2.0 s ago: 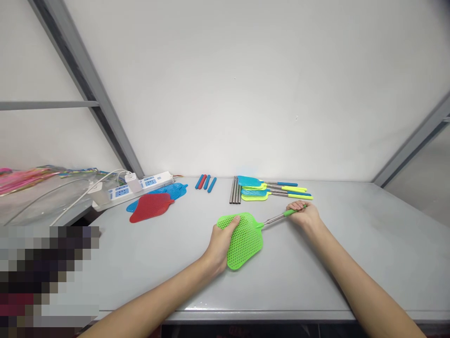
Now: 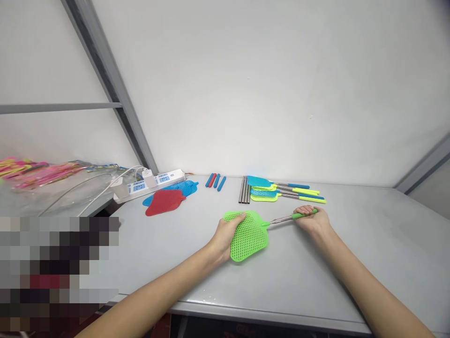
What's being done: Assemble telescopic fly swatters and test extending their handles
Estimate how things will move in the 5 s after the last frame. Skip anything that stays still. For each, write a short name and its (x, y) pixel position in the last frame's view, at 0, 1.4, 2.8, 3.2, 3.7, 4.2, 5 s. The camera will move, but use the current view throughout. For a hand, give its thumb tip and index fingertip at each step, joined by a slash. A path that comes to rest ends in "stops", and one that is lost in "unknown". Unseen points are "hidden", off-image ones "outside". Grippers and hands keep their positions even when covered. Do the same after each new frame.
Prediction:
green fly swatter: (264, 226) (255, 212) (260, 211) stops
left hand: (246, 214)/(249, 216) (238, 203)/(242, 203) (241, 203)/(247, 203) (241, 202)/(246, 203) (239, 202)/(245, 202) (239, 202)/(245, 203) (242, 204)/(246, 203)
right hand: (310, 206)/(316, 212) (293, 189)/(278, 198) (268, 206)/(267, 218) (270, 204)/(264, 209) (275, 202)/(266, 204) (272, 204)/(265, 205) (273, 206)/(267, 207)

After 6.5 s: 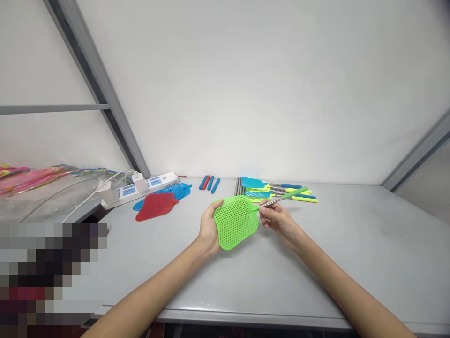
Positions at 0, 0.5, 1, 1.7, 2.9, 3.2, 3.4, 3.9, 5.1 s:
green fly swatter: (254, 209) (255, 210) (255, 210) (261, 202) (270, 190) stops
red swatter head: (156, 207) (156, 207) (156, 207) (156, 207) (167, 205) (179, 207) (179, 207) (180, 207) (171, 204)
left hand: (224, 201)/(238, 202) (227, 202)/(241, 204) (227, 202)/(241, 203) (224, 200)/(237, 196) (205, 213)/(205, 202) (210, 214)/(211, 208) (208, 211)/(209, 205) (207, 211)/(205, 200) (197, 204)/(201, 198)
right hand: (263, 209)/(262, 206) (265, 210)/(264, 207) (267, 209)/(264, 205) (274, 202)/(272, 200) (275, 190)/(276, 190) (275, 191)/(276, 191) (275, 190)/(276, 191) (276, 190)/(275, 192) (247, 202)/(245, 202)

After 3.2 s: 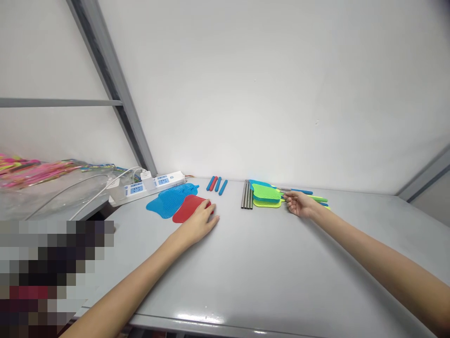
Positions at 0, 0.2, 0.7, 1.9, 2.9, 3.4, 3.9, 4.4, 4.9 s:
red swatter head: (191, 208) (190, 208) (191, 208) (182, 205) (186, 205) stops
blue swatter head: (167, 203) (167, 203) (167, 203) (167, 203) (162, 196) (162, 196) (166, 190) (172, 179) (222, 219)
telescopic metal rod: (251, 195) (251, 195) (251, 195) (251, 195) (251, 200) (248, 203) (246, 205) (262, 216) (270, 215)
left hand: (219, 216)/(220, 210) (217, 214)/(217, 207) (215, 213)/(213, 202) (205, 206)/(209, 199) (174, 197)/(151, 195) (168, 198)/(154, 201) unknown
right hand: (285, 195)/(286, 196) (285, 195)/(287, 196) (286, 194)/(285, 197) (258, 206)/(254, 205) (255, 211)/(252, 207) (254, 214)/(248, 209) (249, 215)/(243, 210) (273, 228)/(267, 235) (284, 218)/(284, 219)

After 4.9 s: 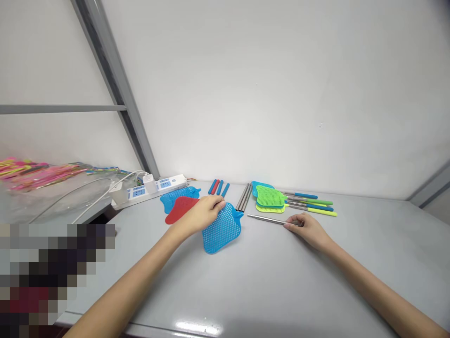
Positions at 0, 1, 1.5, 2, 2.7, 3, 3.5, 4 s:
blue swatter head: (221, 228) (231, 244) (230, 244) (226, 248) stops
telescopic metal rod: (273, 221) (281, 226) (280, 229) (279, 237) (279, 240) stops
left hand: (226, 201)/(221, 213) (236, 216)/(233, 224) (236, 216)/(233, 224) (239, 222)/(235, 229) (239, 222)/(235, 230) stops
right hand: (287, 224)/(287, 225) (301, 226)/(292, 230) (300, 228)/(291, 232) (298, 232)/(290, 236) (297, 232)/(290, 240) (295, 244)/(291, 244) (295, 244)/(298, 255) (293, 243)/(292, 254)

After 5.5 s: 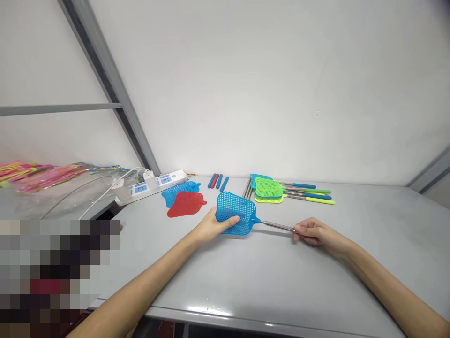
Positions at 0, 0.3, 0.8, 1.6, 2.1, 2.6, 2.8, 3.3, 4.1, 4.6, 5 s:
blue swatter head: (236, 214) (234, 210) (231, 213) (236, 223) (238, 227) (251, 181) (301, 143) (385, 219) (383, 207) (367, 228) (377, 231)
telescopic metal rod: (287, 228) (286, 225) (287, 233) (289, 237) (292, 238) (293, 216) (311, 200) (308, 214) (297, 208) (290, 212) (294, 211)
blue handle grip: (224, 183) (224, 183) (224, 183) (224, 183) (224, 183) (224, 183) (224, 183) (224, 183) (223, 185) (246, 208) (245, 209)
left hand: (240, 218)/(244, 212) (235, 207)/(241, 206) (230, 210)/(237, 208) (245, 226)/(248, 215) (246, 230)/(249, 222) (220, 191)/(236, 203) (231, 204)/(228, 199) (232, 197)/(230, 193) (221, 183)/(222, 186) (240, 205)/(236, 207) (237, 206)/(234, 208)
right hand: (296, 227)/(298, 244) (296, 224)/(293, 240) (296, 232)/(292, 247) (298, 236)/(299, 252) (299, 236)/(301, 252) (303, 220)/(302, 232) (313, 207)/(309, 213) (305, 213)/(303, 212) (292, 198)/(279, 197) (288, 199)/(271, 201) (294, 199)/(278, 200)

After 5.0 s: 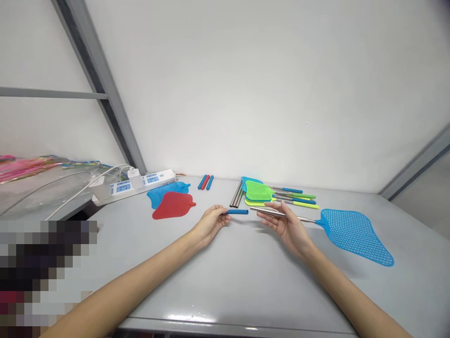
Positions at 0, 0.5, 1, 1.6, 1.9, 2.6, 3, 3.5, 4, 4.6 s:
blue swatter head: (355, 235) (348, 230) (358, 218) (342, 207) (340, 207) (319, 197) (317, 198) (317, 203) (305, 205) (297, 201)
telescopic metal rod: (283, 215) (281, 217) (290, 215) (283, 220) (283, 220) (272, 215) (271, 216) (272, 219) (269, 222) (268, 227)
blue handle grip: (236, 212) (237, 213) (248, 220) (248, 229) (249, 229) (247, 226) (246, 227) (247, 229) (249, 233) (249, 247)
left hand: (228, 209)/(225, 211) (231, 211)/(229, 213) (242, 220)/(243, 232) (252, 234)/(250, 241) (251, 232)/(254, 241) (249, 229)/(249, 237) (249, 230)/(249, 236) (249, 232)/(248, 238) (251, 235)/(247, 245) (254, 244)/(255, 255)
right hand: (283, 203)/(268, 204) (279, 207)/(267, 207) (287, 206)/(279, 212) (276, 210)/(270, 222) (276, 211)/(270, 221) (282, 205)/(283, 213) (297, 200)/(292, 205) (308, 199)/(304, 208) (293, 203)/(284, 204) (289, 201)/(277, 206)

